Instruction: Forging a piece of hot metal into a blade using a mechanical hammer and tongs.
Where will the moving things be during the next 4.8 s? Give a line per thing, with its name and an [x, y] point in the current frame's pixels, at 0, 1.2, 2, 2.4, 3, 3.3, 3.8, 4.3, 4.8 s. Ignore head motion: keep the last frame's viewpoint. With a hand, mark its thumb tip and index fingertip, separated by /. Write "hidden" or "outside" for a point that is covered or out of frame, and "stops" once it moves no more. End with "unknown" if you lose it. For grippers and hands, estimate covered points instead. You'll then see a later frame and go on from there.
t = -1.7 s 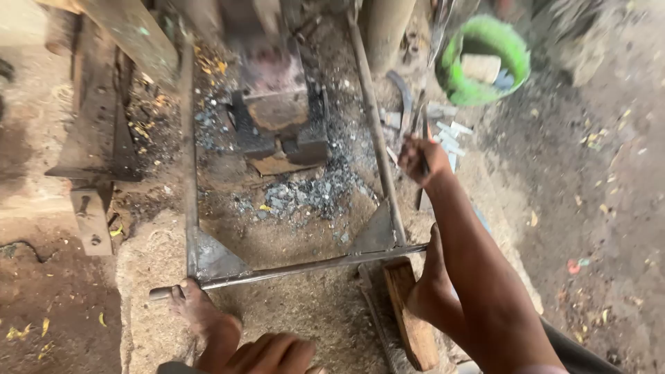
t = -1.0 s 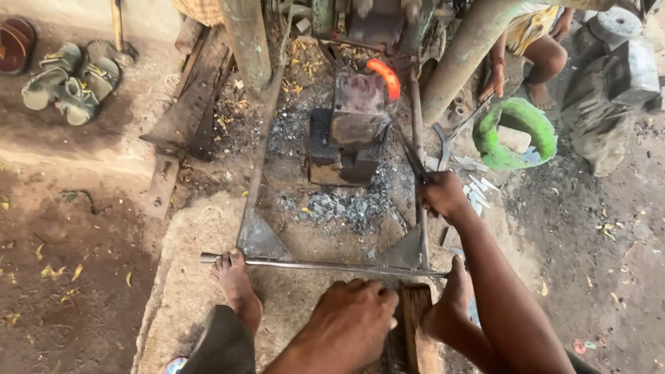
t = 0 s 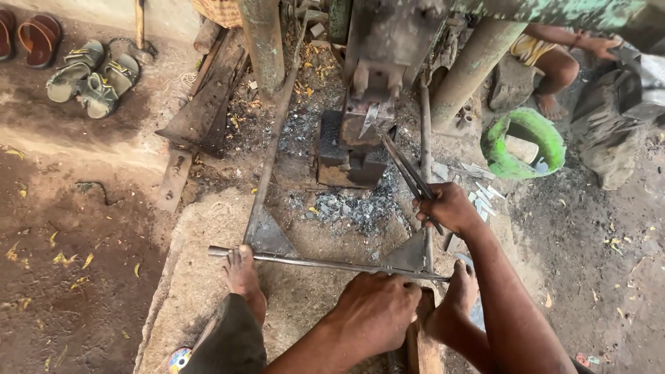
long metal tongs: [407, 172] [420, 169] [406, 158] [399, 174] [373, 171] [373, 177] [379, 169] [380, 163] [377, 161]
curved metal blade: [371, 114] [363, 90] [365, 81] [363, 90] [365, 108] [365, 111] [360, 96] [360, 90] [377, 111]
left hand: [391, 315]/[399, 300] [400, 313]/[405, 305] [396, 307]/[404, 298] [391, 307]/[398, 297] [387, 259]/[390, 249] [367, 214]/[361, 209] [384, 194]/[369, 201] [384, 193]/[382, 200] [383, 190]/[380, 195]
right hand: [420, 204]/[416, 203] [433, 201]/[429, 200] [415, 187]/[431, 188] [397, 214]/[391, 209] [371, 203]/[364, 209] [368, 210]/[364, 211] [374, 209]/[370, 210] [373, 200]/[368, 200] [373, 195]/[369, 201]

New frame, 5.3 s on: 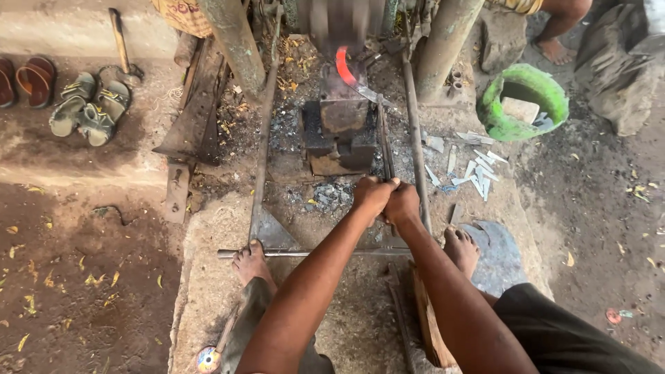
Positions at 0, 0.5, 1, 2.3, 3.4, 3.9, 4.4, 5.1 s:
long metal tongs: [387, 154] [403, 157] [417, 161] [395, 159] [377, 147] [378, 147] [386, 150] [396, 152]
curved metal blade: [351, 81] [357, 88] [365, 98] [339, 90] [335, 79] [334, 80] [336, 87] [345, 93]
left hand: [397, 179]/[391, 189] [419, 187]/[409, 198] [442, 192]/[433, 202] [416, 190]/[414, 203] [390, 174]/[388, 191] [393, 174]/[391, 188] [403, 179]/[403, 191] [418, 177]/[416, 191]
right hand: [385, 189]/[384, 191] [403, 199]/[405, 199] [424, 208]/[426, 213] [401, 199]/[400, 206] [374, 188]/[374, 194] [378, 186]/[377, 193] [390, 192]/[388, 197] [400, 193]/[402, 200]

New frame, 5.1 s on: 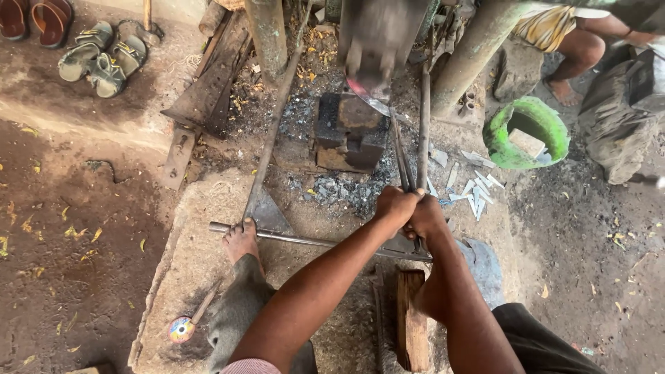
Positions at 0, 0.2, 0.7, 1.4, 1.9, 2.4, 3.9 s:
long metal tongs: [403, 163] [409, 165] [418, 167] [421, 177] [398, 162] [393, 157] [412, 157]
curved metal blade: [365, 96] [361, 91] [368, 98] [372, 101] [365, 79] [359, 75] [376, 84]
left hand: [421, 191]/[416, 205] [426, 195]/[422, 206] [441, 196]/[436, 209] [437, 212]/[430, 224] [318, 232]/[319, 222] [309, 256]/[312, 246] [409, 196]/[412, 192]
right hand: [401, 204]/[401, 211] [408, 207]/[410, 214] [421, 213]/[422, 216] [416, 222]/[418, 229] [389, 202]/[394, 183] [382, 196]/[383, 181] [412, 187]/[394, 188]

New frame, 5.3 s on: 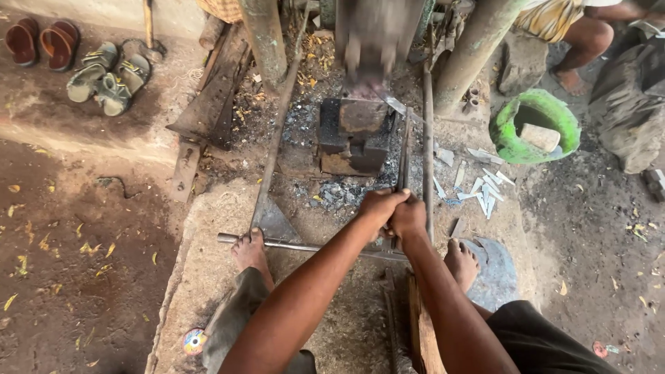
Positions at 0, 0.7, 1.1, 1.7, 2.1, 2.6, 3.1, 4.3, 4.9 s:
long metal tongs: [404, 161] [395, 141] [408, 142] [447, 139] [436, 147] [443, 157] [442, 168] [398, 146] [398, 147]
curved metal blade: [378, 92] [390, 87] [401, 85] [392, 82] [387, 80] [394, 87] [380, 90] [360, 73] [361, 80]
left hand: [405, 194]/[404, 203] [393, 171]/[392, 176] [411, 164]/[403, 173] [377, 136]/[369, 151] [452, 178]/[440, 193] [466, 186]/[454, 196] [467, 198]/[456, 212] [411, 173]/[406, 186] [415, 177]/[409, 190]
right hand: [396, 200]/[390, 196] [386, 171]/[379, 174] [401, 175]/[401, 181] [391, 166]/[391, 169] [440, 195]/[441, 200] [445, 195]/[445, 206] [449, 211]/[447, 221] [389, 183]/[391, 191] [395, 186]/[396, 195]

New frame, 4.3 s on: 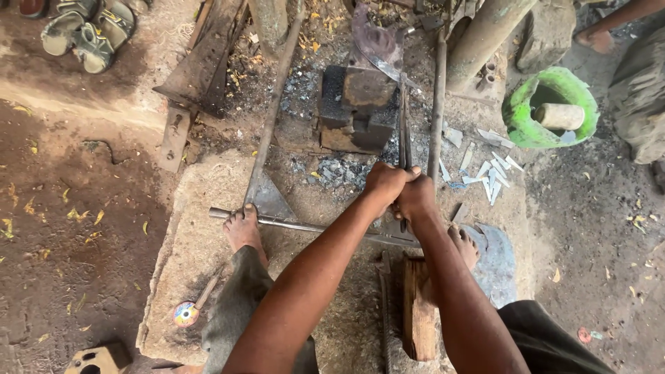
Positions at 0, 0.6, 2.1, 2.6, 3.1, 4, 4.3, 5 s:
long metal tongs: [404, 140] [405, 141] [431, 145] [418, 149] [409, 136] [409, 136] [416, 144] [410, 137]
curved metal blade: [370, 55] [370, 63] [379, 68] [382, 67] [382, 58] [377, 61] stops
left hand: [416, 171]/[409, 183] [420, 175]/[412, 188] [456, 180]/[448, 194] [433, 183]/[422, 193] [418, 171]/[410, 178] [425, 172]/[415, 185] [431, 180]/[422, 193] [427, 174]/[417, 189]
right hand: [392, 179]/[393, 188] [397, 183]/[398, 193] [432, 198]/[434, 207] [412, 191]/[411, 204] [394, 179]/[393, 188] [404, 183]/[402, 195] [411, 191]/[410, 200] [406, 186]/[406, 195]

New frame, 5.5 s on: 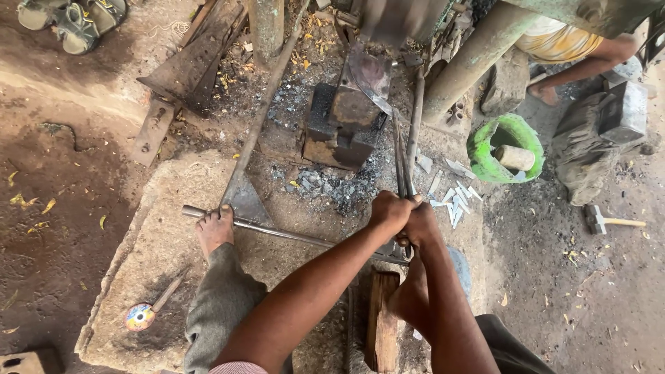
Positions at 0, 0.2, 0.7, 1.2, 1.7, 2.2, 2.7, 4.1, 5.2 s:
long metal tongs: [402, 166] [405, 167] [405, 168] [397, 156] [372, 154] [353, 149] [353, 142] [361, 146] [343, 151]
curved metal blade: [365, 87] [365, 89] [370, 93] [365, 82] [373, 82] [364, 82] [362, 85] [381, 81] [372, 91]
left hand: [418, 199]/[408, 211] [422, 202]/[414, 215] [424, 201]/[415, 214] [409, 183]/[395, 192] [393, 166]/[394, 177] [376, 163]/[348, 167] [363, 154]/[352, 173] [376, 173]/[370, 182] [356, 172]/[356, 186]
right hand: [397, 211]/[399, 217] [402, 215]/[404, 218] [400, 216]/[403, 220] [386, 195]/[398, 191] [383, 198]/[384, 203] [356, 208]/[357, 207] [355, 195]/[353, 200] [359, 202]/[358, 210] [339, 212]/[340, 210]

